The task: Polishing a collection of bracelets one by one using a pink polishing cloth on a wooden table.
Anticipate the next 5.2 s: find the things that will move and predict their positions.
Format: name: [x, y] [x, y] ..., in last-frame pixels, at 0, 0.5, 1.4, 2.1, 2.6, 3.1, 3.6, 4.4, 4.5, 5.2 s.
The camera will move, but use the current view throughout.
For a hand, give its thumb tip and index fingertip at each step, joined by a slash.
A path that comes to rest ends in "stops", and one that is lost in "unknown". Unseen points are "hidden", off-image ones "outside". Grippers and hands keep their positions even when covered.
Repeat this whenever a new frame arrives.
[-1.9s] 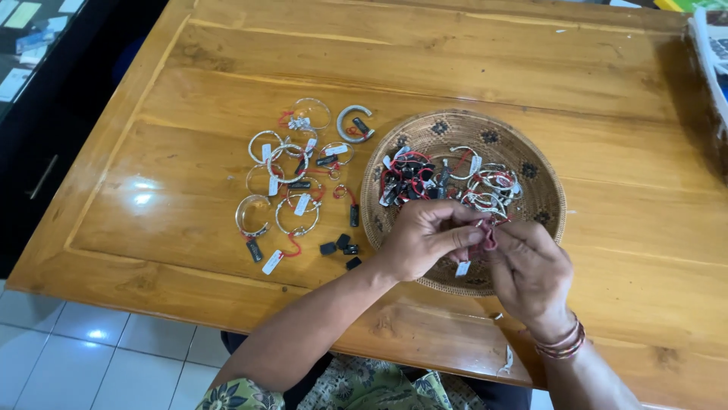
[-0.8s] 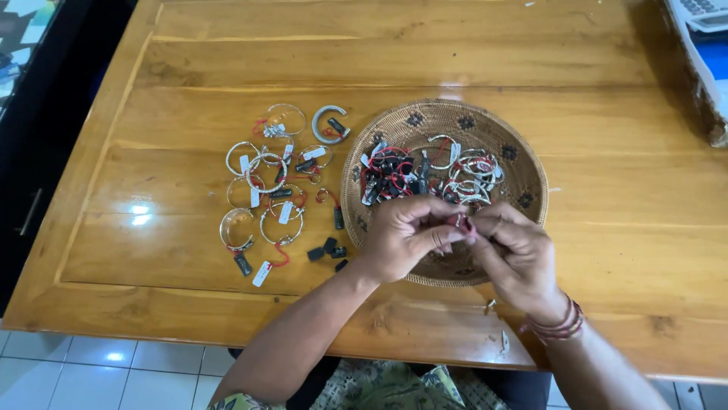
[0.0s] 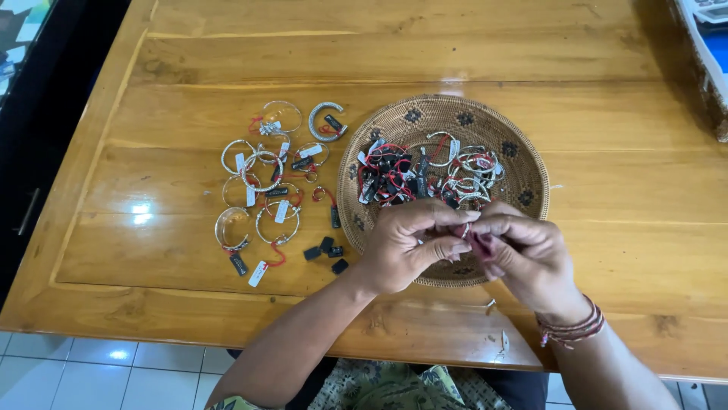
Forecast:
pink polishing cloth: [478, 243] [474, 230] [467, 229] [465, 227] [468, 227] [465, 224] [468, 235] [471, 244] [469, 244] [464, 243]
left hand: [466, 243]/[470, 224] [469, 237]/[469, 216] [463, 236]/[461, 220] [471, 239]/[468, 226] [466, 237]/[468, 225] [464, 231]/[468, 219] [459, 235]/[460, 233] [463, 242]/[464, 227] [462, 244]/[464, 231] [458, 239]/[457, 234]
right hand: [484, 239]/[469, 233] [479, 234]/[479, 225] [471, 241]/[472, 234] [463, 245]/[462, 251] [467, 238]/[465, 252] [465, 233]/[457, 235] [470, 240]/[462, 233] [476, 248]/[462, 243] [475, 248]/[461, 242] [466, 247]/[456, 238]

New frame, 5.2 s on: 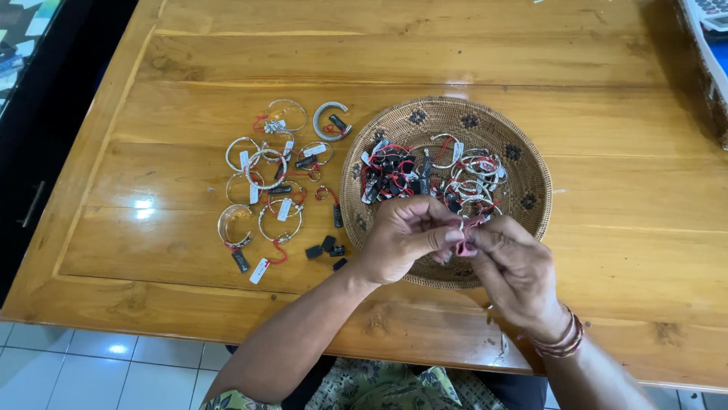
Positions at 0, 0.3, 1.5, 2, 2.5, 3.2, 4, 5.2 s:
pink polishing cloth: [466, 243] [470, 239] [475, 223] [470, 238] [461, 232] [469, 231] [483, 201] [516, 195]
small silver ring with tag: [461, 227] [464, 226] [454, 210] [463, 228] [447, 226] [418, 248] [299, 220] [310, 215]
left hand: [460, 238]/[459, 233] [459, 236]/[457, 231] [453, 220]/[455, 210] [460, 237]/[465, 227] [463, 239]/[464, 228] [423, 257]/[420, 242] [304, 223]/[307, 225] [431, 169]/[430, 166]
right hand: [468, 246]/[458, 237] [472, 247]/[463, 241] [490, 230]/[472, 222] [474, 245]/[468, 238] [473, 245]/[458, 227] [473, 246]/[469, 241] [469, 226]/[477, 209] [520, 206]/[515, 196]

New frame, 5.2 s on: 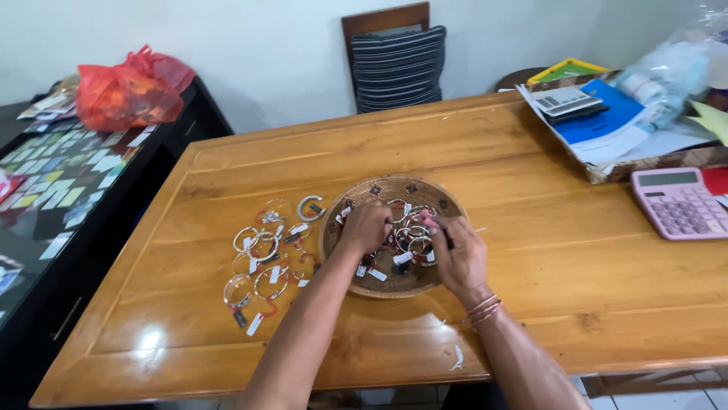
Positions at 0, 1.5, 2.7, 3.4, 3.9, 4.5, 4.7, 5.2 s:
pink polishing cloth: [429, 221] [412, 188] [390, 223] [401, 231] [398, 228] [395, 233] [401, 226] [396, 236]
silver bracelet with tag: [387, 223] [371, 199] [378, 231] [393, 239] [388, 238] [388, 242] [395, 240] [389, 242]
left hand: [388, 229]/[388, 227] [359, 199]/[374, 204] [380, 229]/[381, 240] [389, 239]/[384, 252] [390, 240]/[389, 247] [383, 239]/[387, 239] [393, 244]/[392, 247] [389, 241]/[390, 241]
right hand: [434, 228]/[428, 222] [417, 190]/[415, 195] [394, 230]/[392, 230] [402, 219]/[401, 234] [401, 227]/[401, 232] [400, 235]/[397, 236] [407, 218]/[407, 233] [401, 231]/[398, 237]

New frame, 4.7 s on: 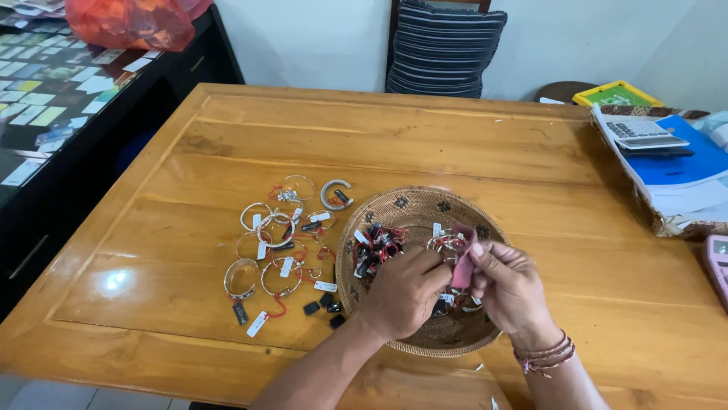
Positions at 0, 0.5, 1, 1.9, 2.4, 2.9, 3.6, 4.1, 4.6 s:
pink polishing cloth: [463, 256] [454, 267] [459, 260] [474, 259] [474, 252] [474, 250] [482, 257] [468, 256] [477, 248]
silver bracelet with tag: [453, 271] [445, 273] [451, 274] [469, 278] [467, 272] [467, 272] [466, 272] [454, 272] [458, 266]
left hand: [449, 276]/[447, 278] [447, 272]/[447, 271] [439, 267]/[450, 268] [454, 286]/[460, 285] [443, 276]/[452, 280] [447, 280]/[455, 282] [443, 277]/[454, 282] [441, 271]/[440, 275] [444, 272]/[458, 261]
right hand: [473, 248]/[469, 267] [462, 263]/[456, 269] [467, 259]/[465, 261] [479, 245]/[471, 273] [481, 239]/[476, 263] [476, 246]/[469, 257] [481, 237]/[472, 264] [454, 255]/[447, 272] [474, 240]/[462, 258]

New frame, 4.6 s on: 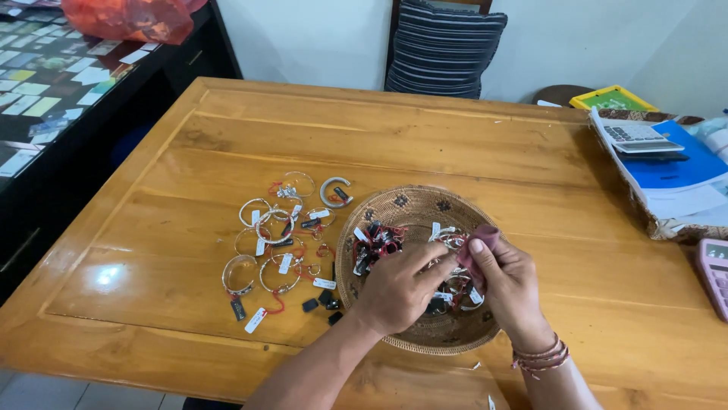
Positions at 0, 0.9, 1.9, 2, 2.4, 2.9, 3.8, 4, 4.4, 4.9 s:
pink polishing cloth: [478, 247] [474, 241] [460, 284] [461, 284] [456, 274] [449, 266] [449, 284] [447, 277] [464, 267] [458, 277]
silver bracelet with tag: [458, 265] [433, 254] [442, 264] [444, 264] [442, 266] [441, 265] [443, 271] [439, 268] [448, 265] [446, 266]
left hand: [445, 270]/[459, 260] [425, 244]/[434, 258] [433, 255]/[437, 272] [435, 258]/[438, 274] [435, 254]/[438, 266] [436, 255]/[433, 267] [447, 273]/[444, 278] [443, 255]/[442, 269] [438, 264]/[440, 276] [435, 258]/[437, 274]
right hand: [474, 239]/[462, 257] [471, 249]/[460, 236] [465, 269]/[455, 294] [466, 263]/[453, 293] [456, 265]/[441, 274] [449, 262]/[434, 275] [455, 270]/[432, 285] [456, 260]/[448, 291] [472, 251]/[453, 271] [467, 259]/[454, 288]

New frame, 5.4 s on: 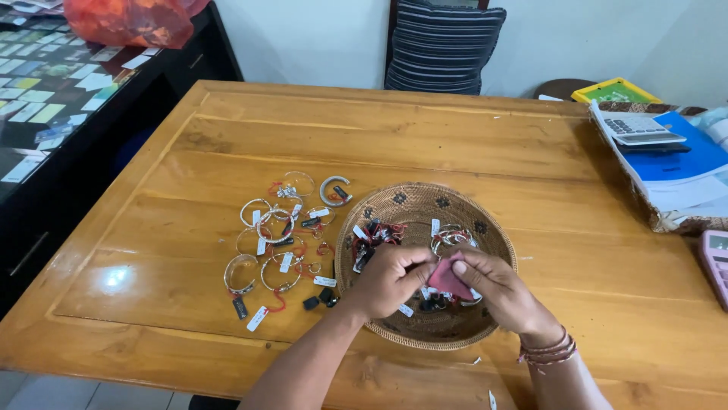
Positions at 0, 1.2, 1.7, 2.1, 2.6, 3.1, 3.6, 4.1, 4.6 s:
left hand: [437, 263]/[436, 281] [439, 268]/[435, 285] [429, 254]/[429, 275] [429, 251]/[431, 273] [438, 263]/[422, 280] [429, 256]/[427, 275] [432, 264]/[437, 268] [427, 256]/[429, 258] [427, 264]/[430, 267]
right hand: [455, 263]/[456, 295] [449, 267]/[443, 278] [446, 261]/[440, 255] [439, 267]/[431, 262] [449, 267]/[436, 250] [444, 265]/[439, 254] [448, 255]/[446, 247] [448, 255]/[446, 249] [436, 260]/[435, 254]

